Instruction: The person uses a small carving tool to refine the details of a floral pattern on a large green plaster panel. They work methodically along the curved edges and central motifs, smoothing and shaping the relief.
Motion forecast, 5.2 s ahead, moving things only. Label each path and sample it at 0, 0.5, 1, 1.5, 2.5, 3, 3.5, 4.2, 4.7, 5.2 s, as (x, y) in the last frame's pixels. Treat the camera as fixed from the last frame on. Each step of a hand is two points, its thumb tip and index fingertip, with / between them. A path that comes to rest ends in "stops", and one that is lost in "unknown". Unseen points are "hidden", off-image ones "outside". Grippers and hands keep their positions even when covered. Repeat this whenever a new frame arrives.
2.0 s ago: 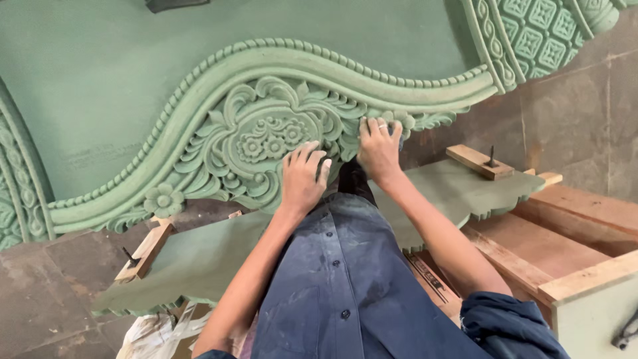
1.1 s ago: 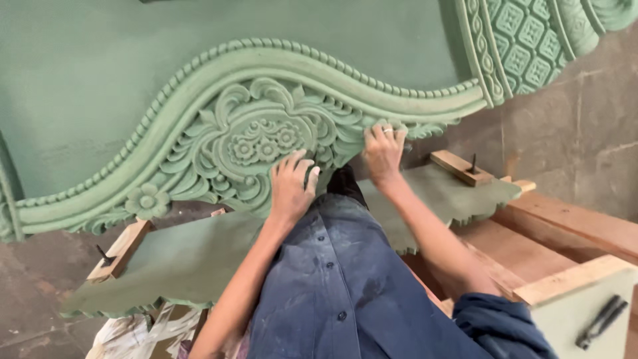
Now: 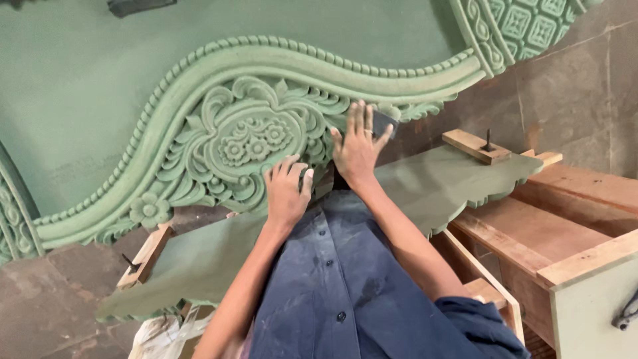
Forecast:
small dark piece of sandpaper: (382, 124) (379, 115) (362, 115) (342, 119) (294, 124) (326, 104) (346, 107) (320, 77) (329, 75) (339, 70)
left hand: (311, 171)/(307, 162) (316, 169)/(309, 157) (313, 165)/(306, 155) (300, 175)/(295, 168) (299, 132)/(289, 127) (327, 121)/(317, 93) (338, 117)/(342, 95) (324, 97)/(331, 82) (333, 92)/(337, 80) (344, 89)/(347, 77)
right hand: (341, 126)/(364, 100) (330, 131)/(343, 104) (348, 130)/(337, 112) (329, 133)/(326, 127) (301, 124)/(302, 119) (334, 106)/(334, 100) (349, 101)/(346, 99) (383, 68)/(384, 70) (377, 63)/(381, 63) (380, 58)/(385, 58)

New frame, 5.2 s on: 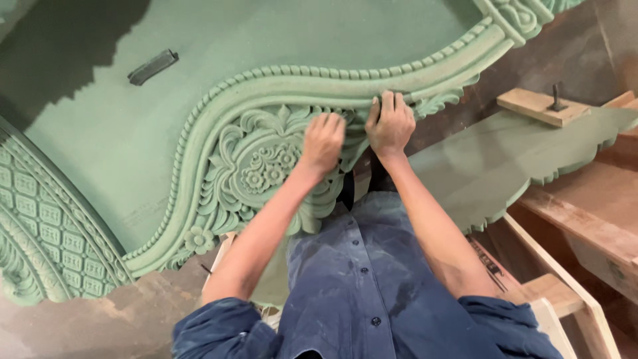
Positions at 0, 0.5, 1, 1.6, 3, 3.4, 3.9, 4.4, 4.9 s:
small dark piece of sandpaper: (331, 118) (324, 118) (335, 111) (347, 115) (340, 170) (343, 156) (332, 165) (304, 158) (325, 167)
left hand: (338, 137)/(341, 124) (334, 134)/(337, 123) (336, 135)/(341, 123) (339, 129)/(344, 116) (268, 209)/(267, 196) (271, 211)/(267, 198) (274, 213)/(267, 199) (278, 214)/(272, 201) (273, 216)/(269, 205)
right hand: (377, 97)/(384, 96) (376, 98)/(384, 94) (374, 100)/(384, 98) (373, 104)/(383, 98) (319, 176)/(312, 162) (337, 173)/(331, 161) (319, 167)/(318, 162) (307, 170)/(298, 159) (319, 175)/(313, 165)

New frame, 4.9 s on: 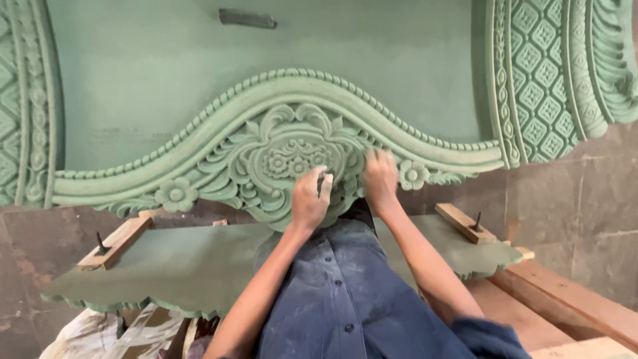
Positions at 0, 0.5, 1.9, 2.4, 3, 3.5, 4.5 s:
small dark piece of sandpaper: (378, 156) (408, 166) (357, 133) (359, 131) (329, 156) (307, 105) (316, 121)
left hand: (330, 177)/(324, 168) (334, 175)/(329, 165) (334, 176)/(329, 164) (325, 177)/(320, 166) (329, 158)/(323, 147) (331, 132)/(329, 106) (341, 159)/(344, 131)
right hand: (367, 161)/(366, 150) (381, 162)/(381, 156) (348, 140)/(345, 131) (358, 144)/(353, 135) (335, 154)/(331, 152) (377, 140)/(388, 129) (377, 138)/(381, 127)

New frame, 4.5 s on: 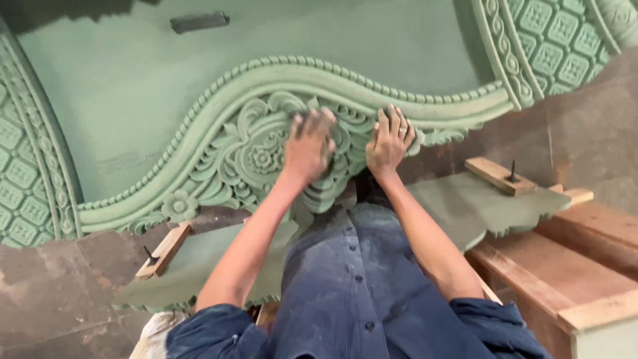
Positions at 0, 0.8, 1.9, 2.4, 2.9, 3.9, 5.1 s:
small dark piece of sandpaper: (307, 118) (329, 128) (335, 123) (364, 134) (367, 126) (357, 123) (389, 148)
left hand: (340, 152)/(337, 122) (354, 157)/(354, 130) (354, 141)/(363, 131) (361, 143)/(370, 126) (379, 142)/(393, 128) (353, 134)/(353, 131) (321, 154)/(320, 150)
right hand: (374, 123)/(377, 111) (385, 127)/(381, 120) (411, 126)/(402, 121) (417, 122)/(410, 118) (427, 122)/(420, 117) (431, 123)/(425, 121) (383, 171)/(372, 149)

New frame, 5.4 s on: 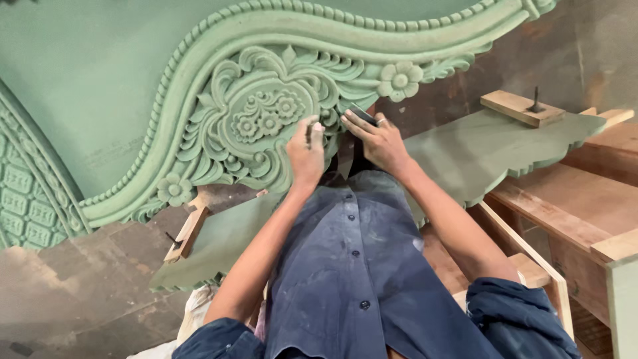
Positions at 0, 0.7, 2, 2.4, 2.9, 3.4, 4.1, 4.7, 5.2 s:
small dark piece of sandpaper: (362, 116) (344, 119) (310, 109) (336, 104) (324, 95) (301, 97) (343, 107) (331, 106) (336, 101)
left hand: (316, 128)/(315, 120) (303, 173)/(296, 160) (303, 175)/(294, 167) (306, 172)/(297, 163) (304, 163)/(298, 154) (297, 150)/(287, 138) (304, 136)/(296, 108) (299, 132)/(285, 106) (295, 130)/(278, 105)
right hand: (367, 140)/(343, 123) (355, 149)/(331, 121) (330, 128)/(296, 115) (343, 119)/(306, 109) (327, 114)/(305, 99) (299, 128)/(288, 98) (346, 134)/(335, 100) (336, 125)/(322, 106) (334, 116)/(321, 96)

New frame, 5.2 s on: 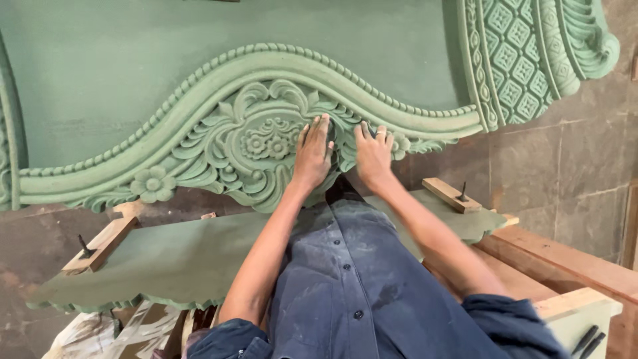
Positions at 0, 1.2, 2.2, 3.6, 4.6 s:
small dark piece of sandpaper: (370, 131) (375, 121) (350, 122) (348, 110) (349, 94)
right hand: (363, 143)/(358, 123) (361, 137)/(360, 118) (346, 129)/(340, 115) (342, 131)/(331, 107) (340, 96)/(348, 91)

